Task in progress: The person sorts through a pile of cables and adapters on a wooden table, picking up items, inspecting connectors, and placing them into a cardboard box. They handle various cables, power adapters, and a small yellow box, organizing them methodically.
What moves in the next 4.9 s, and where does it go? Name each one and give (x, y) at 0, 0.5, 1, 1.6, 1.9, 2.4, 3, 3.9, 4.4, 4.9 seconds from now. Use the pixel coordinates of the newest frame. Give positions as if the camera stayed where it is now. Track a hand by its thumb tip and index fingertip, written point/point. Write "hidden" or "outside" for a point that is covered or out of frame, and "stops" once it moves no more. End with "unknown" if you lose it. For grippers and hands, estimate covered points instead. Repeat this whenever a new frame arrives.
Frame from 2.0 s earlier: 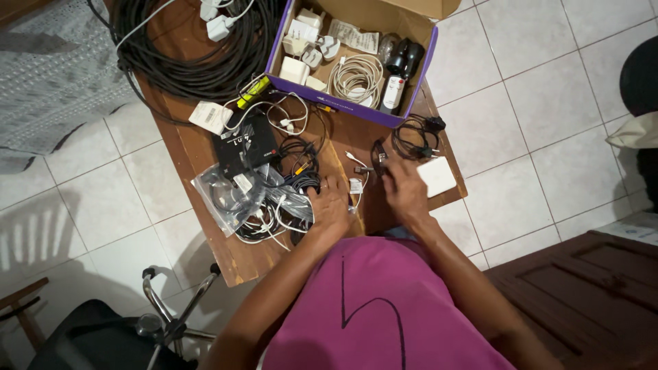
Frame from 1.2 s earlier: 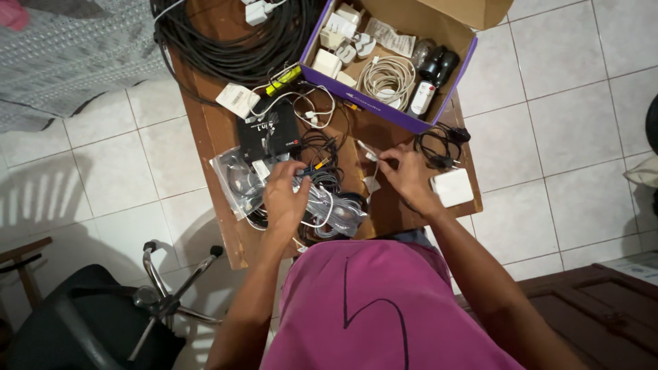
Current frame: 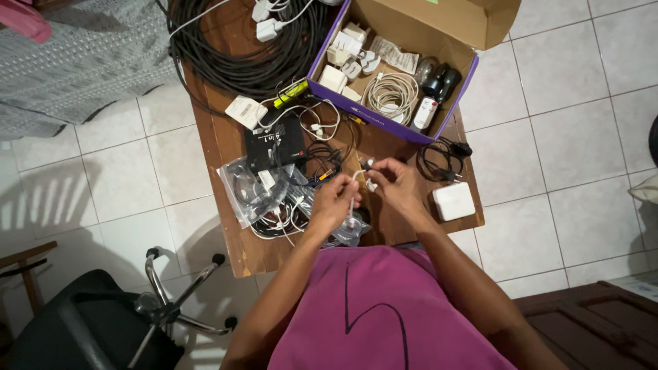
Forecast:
short white USB cable: (357, 177) (364, 178) (349, 167) (387, 129) (387, 76) (373, 79) hidden hidden hidden hidden
black oblong cable bundle: hidden hidden (408, 194) (408, 194) (408, 194) (408, 194) (399, 181) (424, 70) (401, 60) (388, 87)
black cable with yellow plugs: (323, 164) (323, 164) (323, 164) (323, 164) (323, 164) (323, 164) (323, 164) (323, 164) (323, 164) (303, 173)
left hand: (355, 182)/(356, 189) (359, 184)/(357, 190) (351, 176)/(353, 183) (374, 154)/(384, 159) (356, 163)/(363, 159) (340, 179)/(345, 174) (355, 191)/(361, 186) (348, 186)/(353, 180) (312, 179)/(312, 170) (286, 174)/(279, 173)
right hand: (369, 173)/(370, 171) (376, 170)/(381, 173) (380, 170)/(384, 163) (400, 106)/(397, 113) (390, 58)/(389, 67) (390, 69)/(388, 74) (394, 207)/(411, 203) (414, 84)/(426, 84) (403, 88)/(409, 72) (332, 184)/(330, 178)

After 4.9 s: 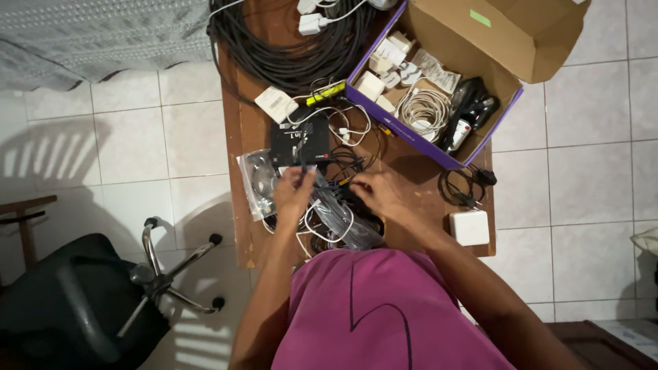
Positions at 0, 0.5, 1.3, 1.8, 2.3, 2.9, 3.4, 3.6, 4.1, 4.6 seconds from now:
black cable with yellow plugs: (322, 173) (312, 159) (308, 183) (318, 68) (310, 91) (371, 151) (347, 150) (333, 129) (312, 135) (311, 172)
left hand: (309, 172)/(302, 170) (320, 180)/(319, 180) (288, 243)/(291, 231) (263, 174)/(263, 153) (240, 163)/(245, 148) (369, 197)/(374, 176) (324, 179)/(347, 178) (301, 165)/(326, 160) (283, 149)/(298, 106) (299, 126)/(303, 92)
right hand: (354, 189)/(353, 183) (369, 168)/(368, 162) (345, 160)/(333, 143) (402, 112)/(396, 110) (398, 137)/(404, 131) (378, 143)/(375, 136) (380, 135)/(393, 104) (355, 141)/(376, 109) (347, 156)/(339, 150) (343, 231)/(330, 230)

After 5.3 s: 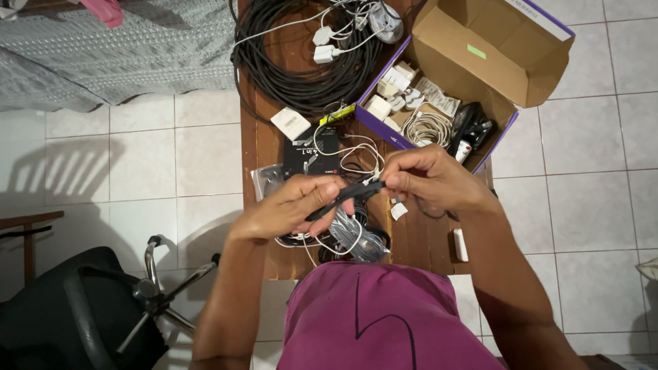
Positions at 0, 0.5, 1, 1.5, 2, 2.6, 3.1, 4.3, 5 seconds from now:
black cable with yellow plugs: (352, 193) (349, 197) (348, 171) (348, 178) (295, 167) (175, 111) (261, 179) (359, 173) (366, 175)
left hand: (336, 185)/(351, 210) (330, 190)/(350, 217) (323, 182)/(334, 200) (333, 167)/(345, 188) (241, 148)/(265, 156) (81, 130)/(83, 115) (213, 95)/(225, 72) (327, 152)/(334, 167) (357, 172)/(367, 189)
right hand: (384, 180)/(389, 193) (380, 182)/(379, 176) (376, 163)/(366, 159) (364, 170)/(360, 167) (385, 176)/(381, 172) (443, 195)/(440, 196) (418, 218)/(397, 216) (400, 166)/(398, 175) (384, 132)/(380, 126)

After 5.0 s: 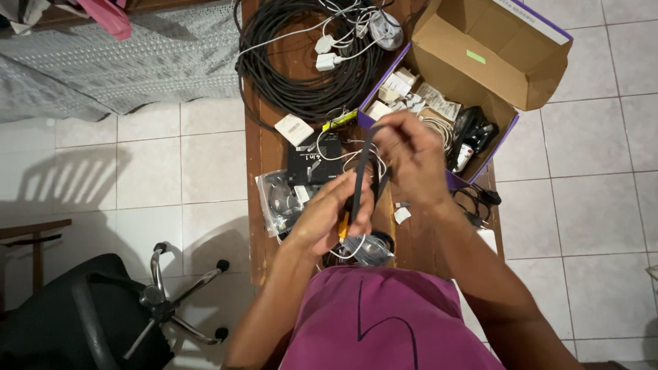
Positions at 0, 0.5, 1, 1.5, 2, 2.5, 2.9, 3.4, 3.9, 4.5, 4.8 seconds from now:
black cable with yellow plugs: (364, 175) (369, 191) (332, 172) (279, 139) (303, 135) (341, 170) (354, 200) (350, 194) (323, 176) (330, 162) (322, 152)
left hand: (354, 172)/(365, 188) (342, 194)/(353, 215) (301, 194)/(317, 210) (212, 138)/(227, 148) (300, 130)/(320, 125) (362, 190)/(355, 181) (350, 208)/(354, 215) (319, 202)/(331, 221) (286, 159)/(305, 174) (352, 170)/(345, 166) (337, 162)/(342, 167)
right hand: (380, 132)/(376, 127) (437, 100)/(431, 99) (437, 120)/(434, 118) (382, 172)/(383, 172) (352, 214)/(356, 206) (375, 211)/(370, 204) (379, 200)/(372, 196) (377, 191)/(375, 189) (366, 176)/(363, 176) (354, 230)/(353, 251) (374, 236)/(375, 260)

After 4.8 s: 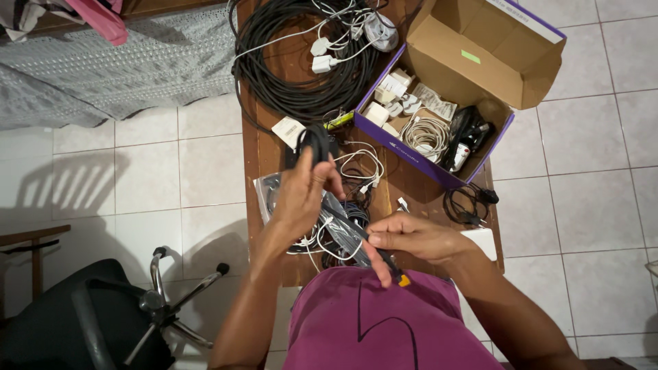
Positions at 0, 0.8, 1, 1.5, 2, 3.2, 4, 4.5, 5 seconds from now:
black cable with yellow plugs: (318, 154) (348, 200) (350, 207) (354, 207) (362, 184) (379, 178) (373, 177) (361, 181) (348, 178)
left hand: (334, 164)/(339, 169) (335, 185)/(345, 205) (334, 188)/(342, 210) (329, 180)/(337, 205) (352, 176)/(361, 184) (346, 196)/(349, 174) (369, 196)/(363, 189) (349, 174)/(337, 173) (336, 177)/(329, 170)
right hand: (372, 237)/(374, 261) (372, 182)/(359, 166) (368, 179)/(357, 171) (382, 174)/(374, 184) (385, 165)/(369, 169) (396, 149)/(389, 151) (396, 149)/(384, 151) (386, 165)/(369, 147) (399, 164)/(374, 151)

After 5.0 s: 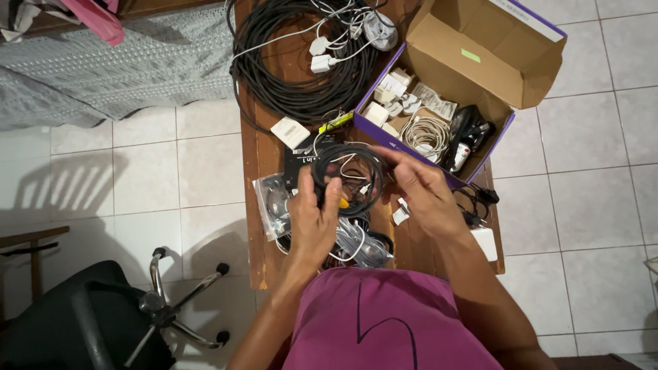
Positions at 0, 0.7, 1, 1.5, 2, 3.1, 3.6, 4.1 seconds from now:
black cable with yellow plugs: (349, 180) (358, 178) (359, 178) (368, 181) (367, 184) (418, 135) stops
long white charging cable: (354, 164) (354, 164) (354, 164) (354, 164) (354, 164) (354, 164) (354, 164) (357, 151)
left hand: (337, 179)/(330, 172) (345, 178)/(335, 169) (344, 176)/(334, 163) (357, 184)/(357, 179) (371, 200)/(358, 182) (358, 182)/(351, 166) (324, 198)/(317, 186) (333, 193)/(338, 187)
right hand: (400, 166)/(375, 153) (386, 173)/(370, 164) (393, 187)/(373, 159) (379, 192)/(375, 159) (382, 192)/(379, 158) (428, 137)/(434, 121) (378, 177)/(383, 162) (380, 172)/(374, 167)

